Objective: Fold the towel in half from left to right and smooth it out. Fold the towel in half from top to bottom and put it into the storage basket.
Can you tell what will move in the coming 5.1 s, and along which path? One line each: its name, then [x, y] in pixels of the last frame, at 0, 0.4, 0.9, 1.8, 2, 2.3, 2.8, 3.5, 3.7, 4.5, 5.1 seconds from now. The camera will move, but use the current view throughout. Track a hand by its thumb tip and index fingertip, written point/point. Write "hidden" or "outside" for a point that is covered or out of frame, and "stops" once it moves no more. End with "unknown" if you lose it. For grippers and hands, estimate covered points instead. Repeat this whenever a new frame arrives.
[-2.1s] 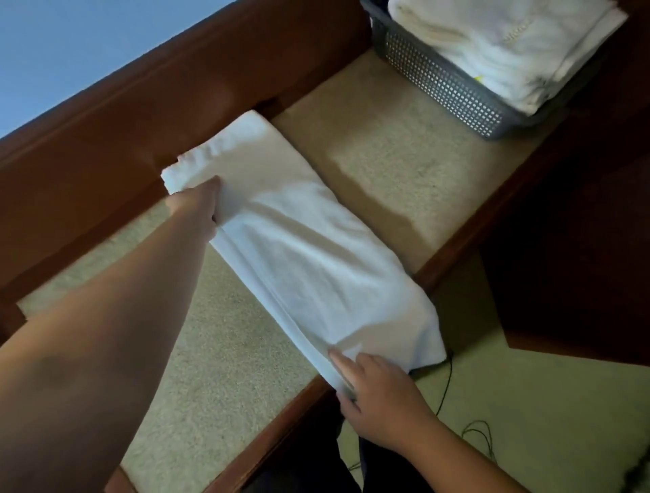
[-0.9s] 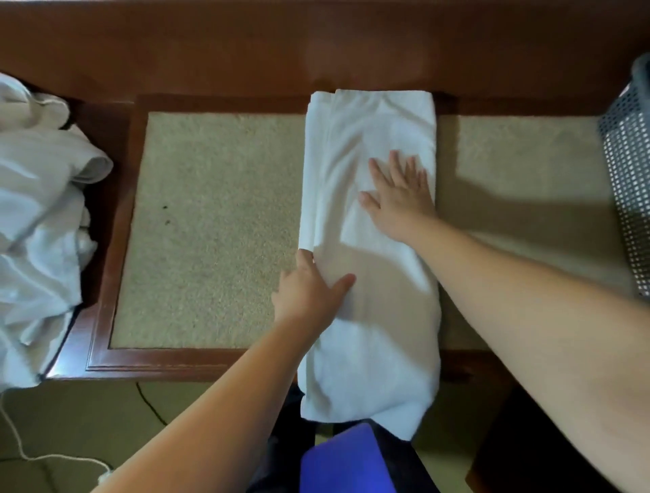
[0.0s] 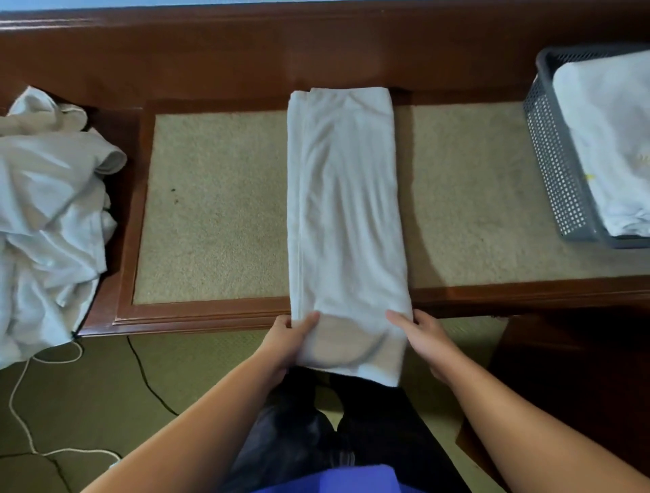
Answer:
white towel with gold hotel lettering: [347, 234] [355, 242] [361, 169] [344, 147] [349, 151] [346, 157] [346, 159] [343, 147] [343, 153] [372, 83] [351, 191]
left hand: [319, 313]/[305, 325] [321, 305]/[312, 307] [262, 218]/[300, 186] [285, 65]/[291, 94] [333, 89]/[325, 77] [343, 115]/[329, 87] [341, 122]/[330, 99] [333, 173]/[320, 147] [323, 226]/[316, 182] [296, 39]/[297, 12] [310, 184]/[301, 200]
right hand: [386, 312]/[391, 316] [406, 299]/[426, 260] [453, 220]/[431, 182] [384, 74]/[389, 85] [366, 98]/[372, 69] [354, 121]/[370, 98] [350, 116]/[361, 93] [347, 173]/[355, 143] [376, 221]/[371, 183] [468, 27]/outside [403, 183]/[399, 197]

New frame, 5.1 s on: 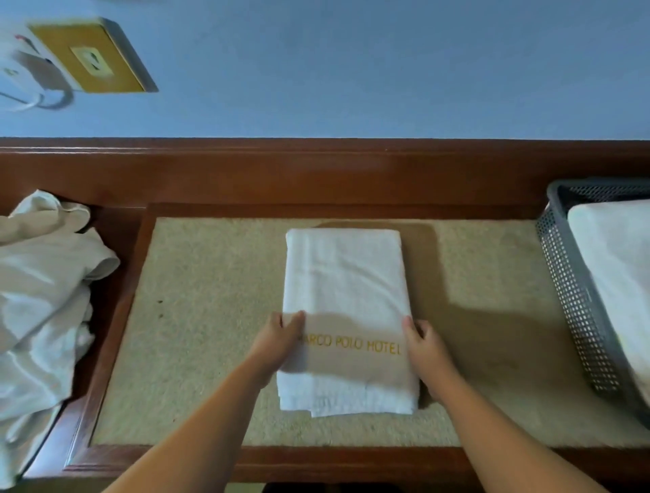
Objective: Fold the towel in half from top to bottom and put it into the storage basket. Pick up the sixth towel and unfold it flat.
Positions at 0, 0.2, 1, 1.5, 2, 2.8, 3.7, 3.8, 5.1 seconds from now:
white towel with gold hotel lettering: [347, 320] [350, 322] outside outside outside outside hidden hidden hidden
white towel with gold hotel lettering: [46, 280] [46, 280] [46, 280] [46, 280] [46, 280] [46, 280] [46, 280] [46, 280] outside
left hand: [302, 313]/[293, 325] [312, 325]/[295, 330] [513, 230]/[503, 232] outside outside outside outside outside outside
right hand: [405, 317]/[401, 328] [402, 325]/[400, 336] [635, 229]/[603, 259] outside outside outside outside outside unknown

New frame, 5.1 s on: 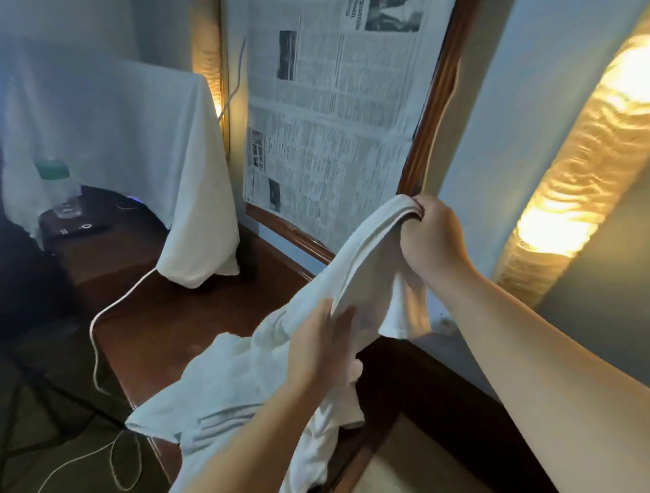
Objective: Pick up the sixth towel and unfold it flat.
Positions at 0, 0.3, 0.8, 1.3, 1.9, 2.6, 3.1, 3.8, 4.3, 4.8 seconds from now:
white towel with gold hotel lettering: [350, 300] [491, 337] outside hidden hidden hidden hidden hidden hidden hidden
left hand: [350, 307]/[341, 325] [481, 210]/[459, 248] unknown
right hand: [418, 225]/[407, 226] [627, 204]/[637, 231] unknown

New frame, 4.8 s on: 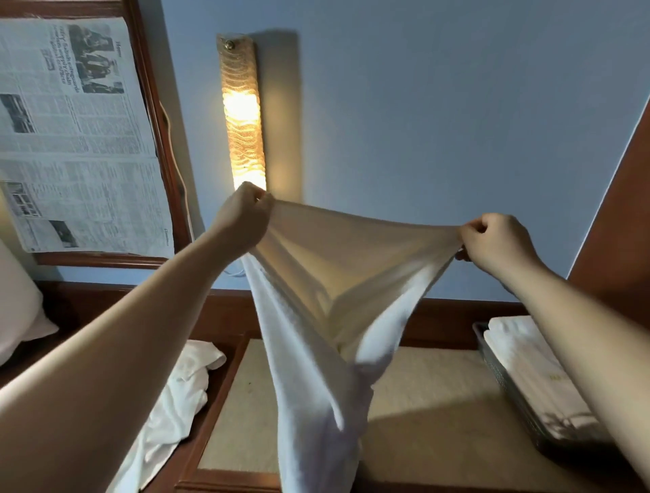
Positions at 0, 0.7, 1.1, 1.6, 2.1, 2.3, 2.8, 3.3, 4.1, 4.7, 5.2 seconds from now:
white towel with gold hotel lettering: [335, 335] [367, 349] [361, 354] [368, 344] [369, 367] [347, 353] [374, 311] [373, 326] [368, 330] [365, 326] [359, 325]
left hand: [271, 197]/[265, 216] [246, 229]/[247, 225] [209, 261]/[205, 278] [383, 225]/[369, 200] [284, 278]/[265, 273] [349, 221]/[337, 219] [283, 209]/[278, 224] [287, 177]/[266, 189] [383, 212]/[363, 211] [338, 185]/[321, 185] [305, 187]/[289, 190]
right hand: [466, 230]/[463, 243] [447, 207]/[465, 217] [472, 205]/[511, 222] [372, 174]/[377, 199] [434, 188]/[458, 201] [343, 253]/[343, 217] [413, 182]/[426, 195] [430, 190]/[452, 199] [390, 211]/[385, 220] [409, 222]/[416, 228] [423, 252]/[421, 246]

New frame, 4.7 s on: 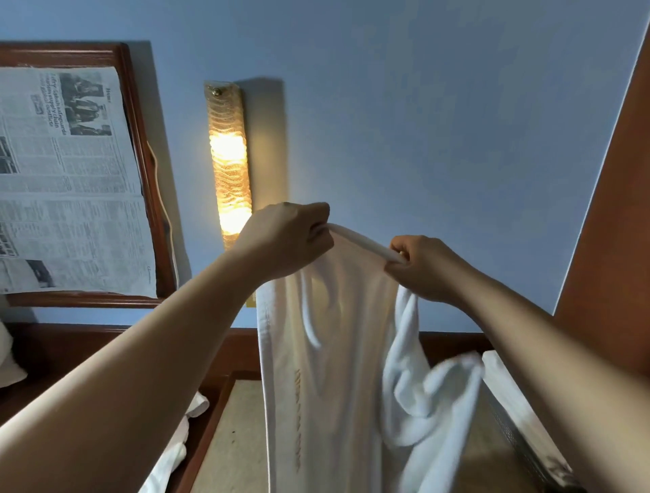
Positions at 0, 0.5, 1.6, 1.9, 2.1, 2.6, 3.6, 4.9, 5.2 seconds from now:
white towel with gold hotel lettering: [350, 376] [345, 374] [370, 385] [376, 392] [371, 397] [352, 411] [338, 404] [297, 414] [325, 409]
left hand: [319, 229]/[303, 230] [287, 231]/[271, 234] [380, 274]/[369, 269] [380, 285]/[375, 261] [373, 284]/[360, 295] [353, 288]/[340, 290] [342, 280]/[343, 283] [312, 297]/[303, 301] [328, 298]/[312, 296]
right hand: [392, 264]/[399, 271] [408, 294]/[405, 287] [383, 258]/[366, 280] [393, 258]/[374, 274] [392, 272]/[369, 284] [374, 330]/[390, 325] [355, 295]/[368, 298] [373, 337]/[384, 333] [341, 310]/[359, 322]

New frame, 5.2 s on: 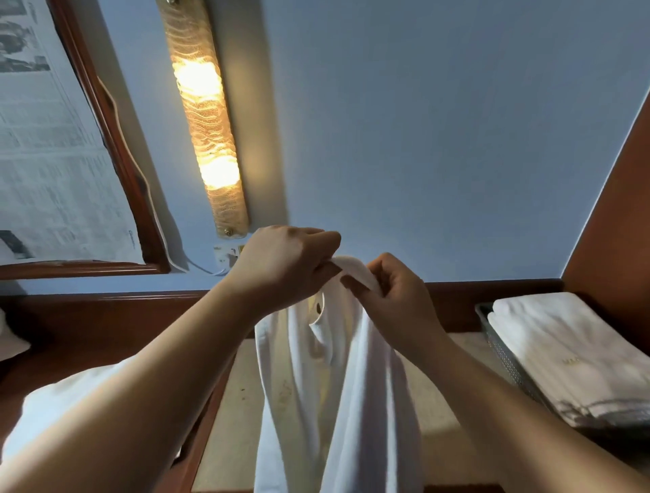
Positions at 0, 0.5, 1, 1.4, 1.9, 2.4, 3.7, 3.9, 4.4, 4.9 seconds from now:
white towel with gold hotel lettering: [335, 391] [320, 381] [347, 394] [350, 393] [341, 403] [360, 406] [345, 402] [351, 412] [372, 419] [353, 382]
left hand: [332, 261]/[312, 261] [284, 249]/[261, 251] [364, 274]/[352, 250] [358, 241]/[350, 245] [326, 276]/[324, 267] [335, 248]/[320, 261] [308, 277]/[303, 269] [332, 302]/[325, 284] [406, 303]/[374, 295] [326, 247]/[320, 249]
right hand: [349, 275]/[370, 288] [376, 305]/[378, 302] [343, 261]/[339, 263] [375, 251]/[365, 250] [394, 281]/[394, 292] [366, 281]/[405, 287] [420, 314]/[433, 331] [418, 303]/[422, 315] [391, 271]/[397, 285] [415, 302]/[447, 321]

